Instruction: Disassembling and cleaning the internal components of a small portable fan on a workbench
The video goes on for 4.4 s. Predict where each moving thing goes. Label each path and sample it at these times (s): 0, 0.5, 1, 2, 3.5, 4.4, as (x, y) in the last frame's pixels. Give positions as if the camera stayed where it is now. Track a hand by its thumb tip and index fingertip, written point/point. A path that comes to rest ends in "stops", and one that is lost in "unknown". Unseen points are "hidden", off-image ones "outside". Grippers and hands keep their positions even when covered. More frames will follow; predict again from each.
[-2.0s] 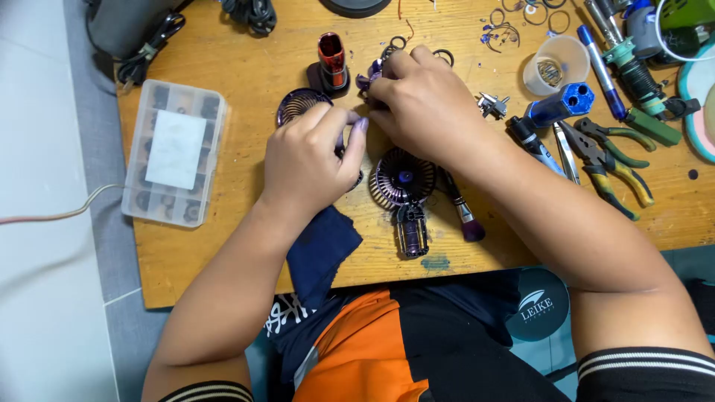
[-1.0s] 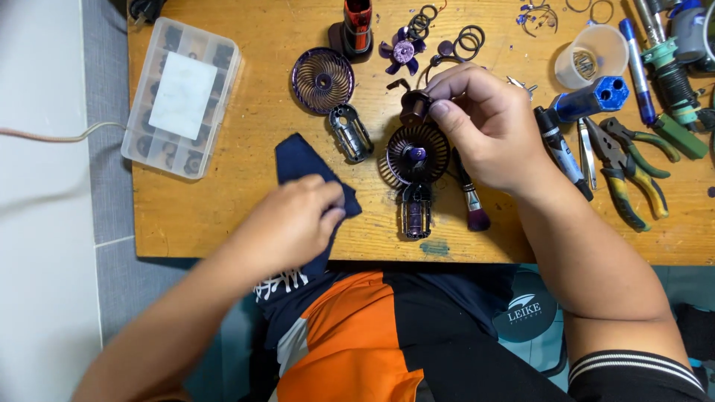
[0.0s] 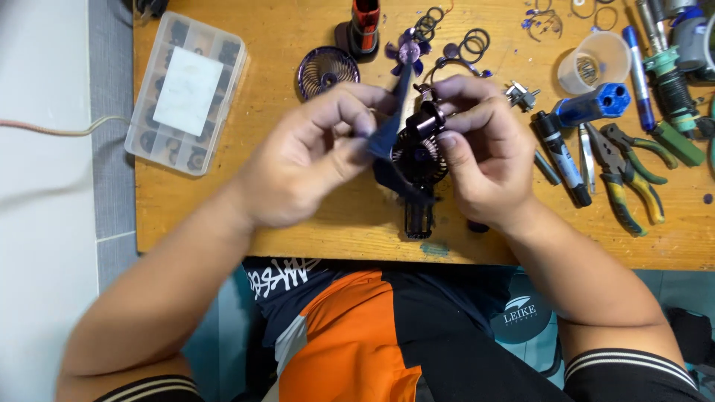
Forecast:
navy blue cleaning cloth: (391, 134) (464, 126) (453, 137) (406, 149) (429, 173) (422, 161)
left hand: (372, 153)/(365, 150) (453, 124)/(459, 96) (429, 141)/(441, 139) (397, 121)/(399, 129) (412, 123)/(411, 145) (420, 161)/(421, 144)
right hand: (447, 133)/(452, 130) (472, 110)/(478, 131) (437, 143)/(449, 148) (428, 148)/(427, 140) (450, 173)/(436, 148) (432, 178)/(426, 161)

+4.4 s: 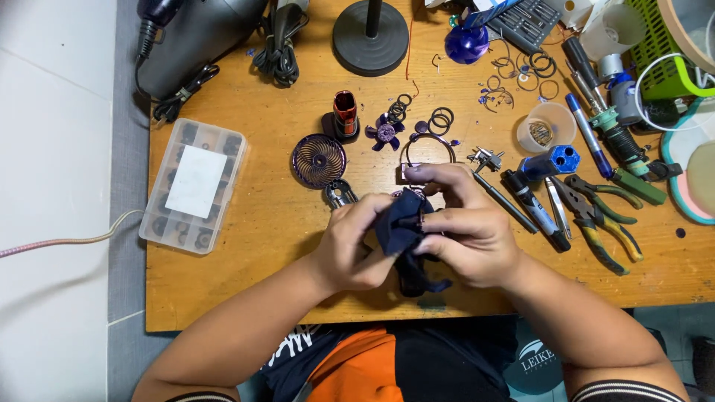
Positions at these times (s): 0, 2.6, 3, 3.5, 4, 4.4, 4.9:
navy blue cleaning cloth: (402, 232) (391, 175) (407, 199) (387, 207) (385, 219) (373, 247) (355, 228)
small purple cylindrical motor housing: hidden (433, 187) (432, 200) (410, 212) (406, 215) (402, 214) (397, 213)
left hand: (402, 231)/(401, 216) (318, 200)/(316, 196) (386, 198)/(363, 145) (392, 214)/(398, 200) (394, 222)/(391, 209) (395, 210)/(391, 211) (385, 201)/(382, 196)
right hand: (414, 246)/(407, 231) (435, 203)/(429, 188) (439, 216)/(426, 201) (411, 221)/(410, 207) (403, 228)/(395, 220) (395, 236)/(393, 228) (425, 225)/(409, 231)

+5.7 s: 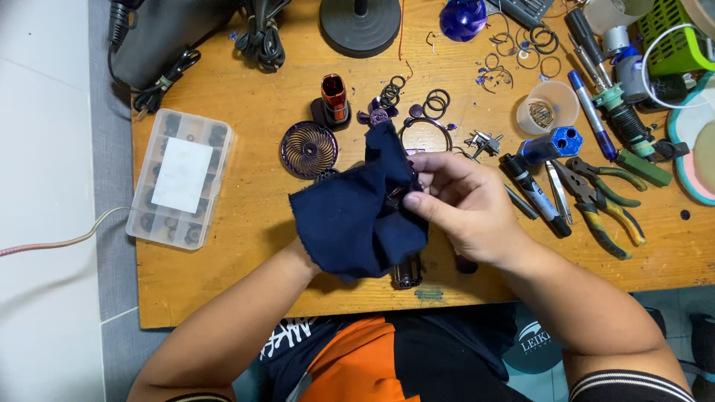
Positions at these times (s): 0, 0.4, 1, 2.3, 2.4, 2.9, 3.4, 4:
navy blue cleaning cloth: (355, 214) (351, 215) (336, 229) (352, 213) (352, 214) (352, 224) (351, 228) (364, 246)
small purple cylindrical motor housing: (395, 198) (387, 209) (380, 220) (399, 205) (399, 208) (392, 211) (394, 210) hidden
left hand: (335, 205)/(332, 196) (338, 212)/(335, 200) (340, 217)/(336, 201) (343, 229)/(338, 204) (342, 232)/(337, 205) (352, 229)/(345, 195) (387, 241)/(378, 190) (387, 216)/(378, 182)
right hand: (406, 201)/(402, 168) (403, 209)/(406, 194) (389, 229)/(394, 228) (402, 201)/(410, 203) (402, 202)/(409, 203) (401, 215)/(404, 217) (397, 216)/(399, 223) (394, 228)/(393, 236)

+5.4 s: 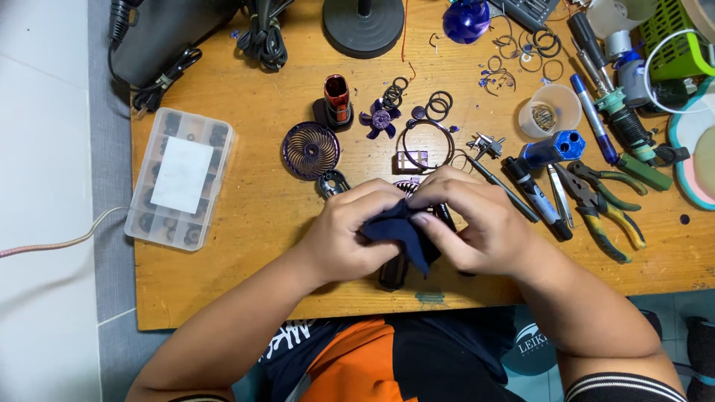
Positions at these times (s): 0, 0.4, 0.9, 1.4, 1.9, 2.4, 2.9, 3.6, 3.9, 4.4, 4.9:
navy blue cleaning cloth: (402, 232) (386, 216) (397, 212) (399, 202) (409, 188) (408, 195) (415, 173) (406, 165) (411, 177) (393, 200) (397, 226)
small purple cylindrical motor housing: hidden (388, 185) (399, 196) hidden hidden hidden hidden hidden hidden (423, 167) (397, 193)
left hand: (403, 233)/(408, 215) (388, 207)/(389, 200) (397, 211)/(403, 206) (406, 221)/(399, 213) (393, 205)/(405, 195) (383, 200)/(397, 188) (381, 187)/(385, 176) (371, 181)/(374, 179) (372, 188)/(374, 184) (337, 202)/(353, 202) (395, 220)/(397, 165)
right hand: (417, 213)/(409, 204) (405, 245)/(413, 195) (433, 189)/(422, 174) (420, 210)/(420, 195) (424, 213)/(426, 202) (425, 209)/(428, 197) (426, 209)/(428, 202) (430, 190)/(431, 176) (434, 191)/(435, 167) (448, 195)/(458, 183) (418, 219)/(423, 209)

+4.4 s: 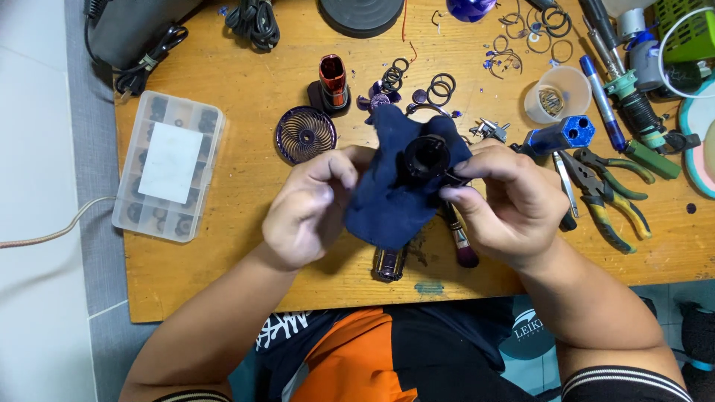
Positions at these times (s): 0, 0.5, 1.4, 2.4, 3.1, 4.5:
navy blue cleaning cloth: (393, 192) (398, 219) (397, 188) (412, 197) (428, 201) (425, 213)
small purple cylindrical motor housing: (426, 156) (398, 184) hidden hidden (392, 204) (390, 199)
left hand: (334, 194)/(351, 194) (395, 213)/(398, 154) (391, 211)/(379, 187) (400, 210)/(389, 193) (393, 221)/(412, 173) (393, 216)/(404, 167)
right hand: (452, 186)/(462, 173) (420, 212)/(425, 201) (420, 215)/(418, 193) (415, 218)/(445, 228) (432, 204)/(416, 208) (430, 219)/(415, 209)

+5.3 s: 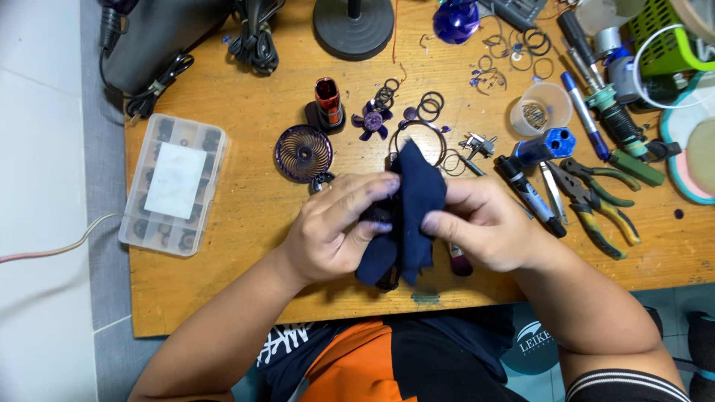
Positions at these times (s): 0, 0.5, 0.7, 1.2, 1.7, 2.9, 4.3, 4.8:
navy blue cleaning cloth: (414, 210) (419, 194) (423, 179) (396, 184) (393, 188) (379, 202) (404, 178) (399, 188)
small purple cylindrical motor housing: (381, 213) (387, 207) (389, 204) (390, 214) (392, 221) hidden (376, 183) hidden
left hand: (387, 223)/(394, 182) (394, 220)/(407, 180) (395, 224)/(400, 175) (410, 222)/(386, 201) (413, 232)/(386, 212) (408, 228)/(378, 212) (379, 198)/(370, 161) (385, 210)/(386, 195)
right hand: (421, 214)/(408, 211) (421, 209)/(407, 200) (417, 212)/(416, 204) (414, 198)/(416, 187) (416, 205)/(404, 189) (419, 208)/(395, 187) (409, 218)/(399, 205) (398, 224)/(389, 213)

